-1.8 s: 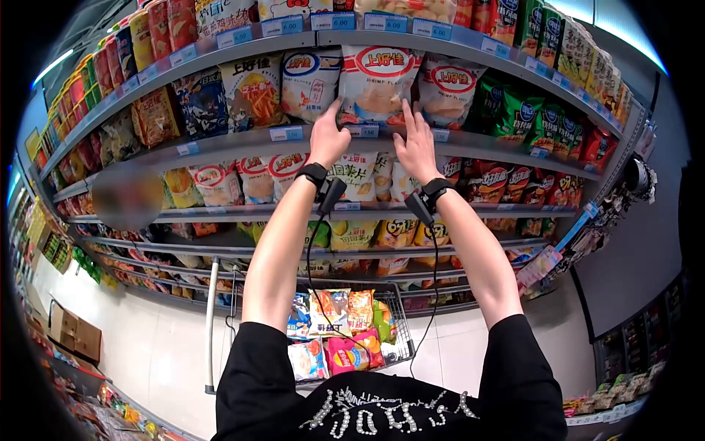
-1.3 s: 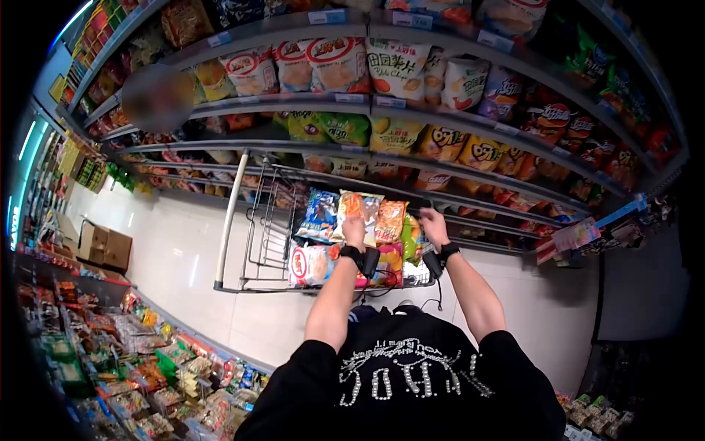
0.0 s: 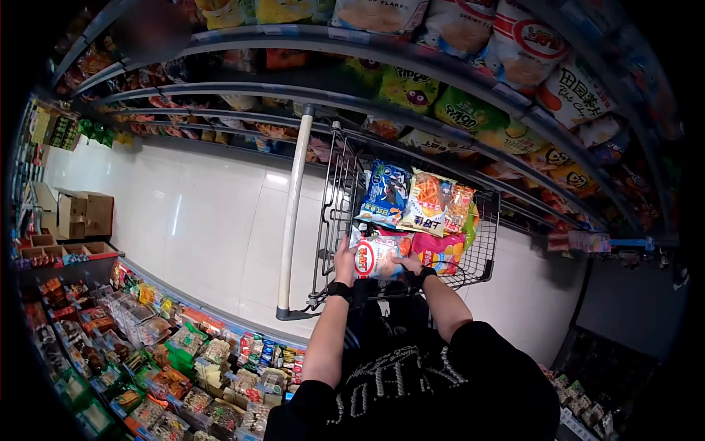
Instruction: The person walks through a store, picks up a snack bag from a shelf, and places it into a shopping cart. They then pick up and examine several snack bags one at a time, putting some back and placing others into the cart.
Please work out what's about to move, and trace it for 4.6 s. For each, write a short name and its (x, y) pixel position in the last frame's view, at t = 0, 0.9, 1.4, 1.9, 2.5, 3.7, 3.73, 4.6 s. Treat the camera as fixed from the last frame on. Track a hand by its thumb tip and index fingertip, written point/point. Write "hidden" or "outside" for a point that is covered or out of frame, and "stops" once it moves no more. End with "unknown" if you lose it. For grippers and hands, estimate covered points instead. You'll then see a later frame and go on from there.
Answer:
white and red shrimp flakes bag: (380, 256) (430, 245) (498, 296) (532, 300) (543, 300) (512, 297) (512, 296) (511, 261)
left hand: (357, 247)/(347, 232) (361, 235)/(361, 229) (455, 259)/(441, 242) (500, 262)/(493, 244) (514, 255)/(518, 250) (487, 265)/(491, 259) (486, 265)/(490, 259) (512, 274)/(492, 227)
right hand: (392, 254)/(398, 247) (430, 244)/(426, 236) (479, 274)/(475, 259) (529, 277)/(516, 265) (532, 288)/(528, 270) (520, 284)/(515, 271) (520, 283)/(515, 270) (527, 246)/(525, 237)

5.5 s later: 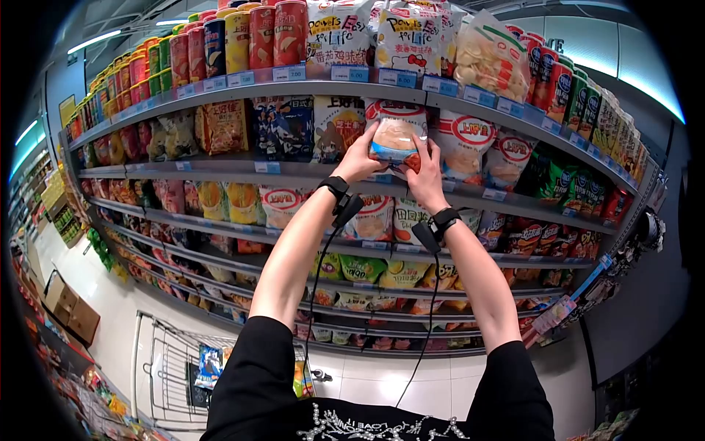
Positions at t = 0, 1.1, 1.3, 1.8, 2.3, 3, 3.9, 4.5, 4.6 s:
cream and orange cheese sticks bag: (228, 355) (228, 355) (228, 355) (228, 355) (228, 355) (228, 355) (230, 362) (260, 354) (274, 360)
left hand: (386, 163)/(377, 117) (367, 164)/(368, 141) (366, 166)/(367, 145) (366, 202)/(368, 180) (322, 374)/(321, 369) (212, 374)/(216, 373) (198, 352)/(201, 356) (205, 350)/(207, 346) (214, 352)/(216, 348)
right hand: (410, 165)/(416, 132) (420, 170)/(401, 135) (419, 162)/(402, 135) (417, 189)/(411, 163) (370, 357)/(364, 347) (282, 365)/(278, 365) (262, 365)/(262, 365) (254, 341)/(259, 336) (254, 337)/(263, 333)

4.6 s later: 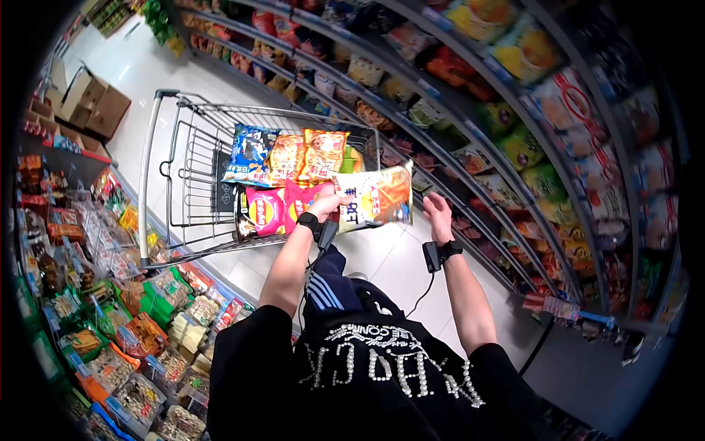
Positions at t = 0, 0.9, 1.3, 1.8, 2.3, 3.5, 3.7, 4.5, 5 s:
cream and orange cheese sticks bag: (373, 197) (478, 260) (482, 259) (475, 256) (486, 284) (474, 277) (476, 276) (614, 164) (659, 133)
left hand: (353, 196)/(355, 189) (477, 262)/(469, 245) (489, 252)/(479, 235) (484, 238)/(479, 230) (497, 259)/(489, 265) (470, 251)/(469, 255) (472, 251)/(465, 255) (615, 173)/(620, 119) unknown
right hand: (425, 198)/(429, 191) (481, 287)/(477, 271) (473, 289)/(473, 273) (489, 305)/(481, 285) (498, 287)/(498, 277) unknown

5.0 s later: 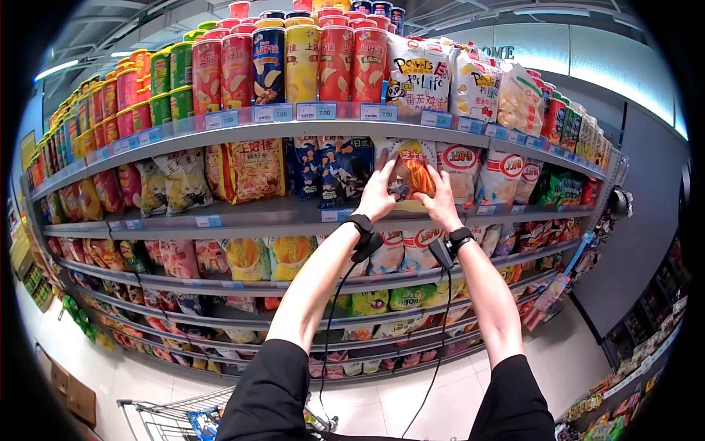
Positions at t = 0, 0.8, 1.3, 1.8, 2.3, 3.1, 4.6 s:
blue snack bag: (205, 423) (205, 423) (205, 423) (205, 423) (207, 430) (208, 429) (382, 370)
left hand: (398, 192)/(397, 150) (381, 199)/(395, 169) (354, 311)/(352, 300) (255, 432)/(258, 431) outside (211, 433)/(215, 432) (391, 382)/(369, 368)
right hand: (420, 193)/(430, 162) (432, 205)/(432, 189) (393, 288)/(397, 262) (334, 396)/(330, 391) (308, 403)/(302, 399) (325, 402)/(317, 397) (433, 377)/(422, 373)

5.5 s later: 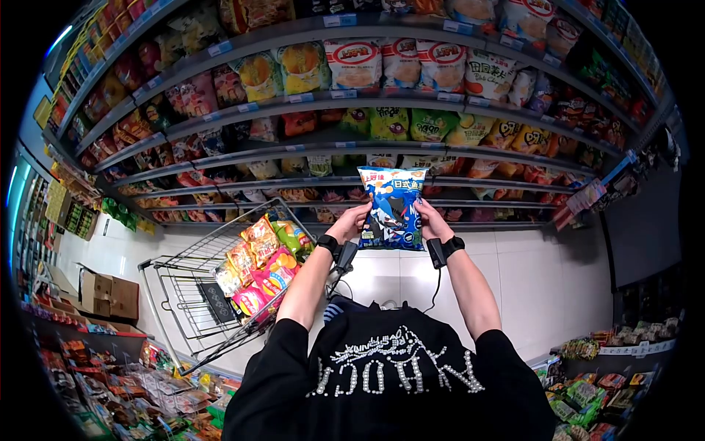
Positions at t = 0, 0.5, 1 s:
blue snack bag: (392, 207) (395, 208) (388, 190)
left hand: (371, 199)/(362, 212) (373, 198)/(368, 210) (385, 201)/(377, 191)
right hand: (416, 198)/(410, 194) (418, 198)/(413, 195) (408, 180)/(402, 179)

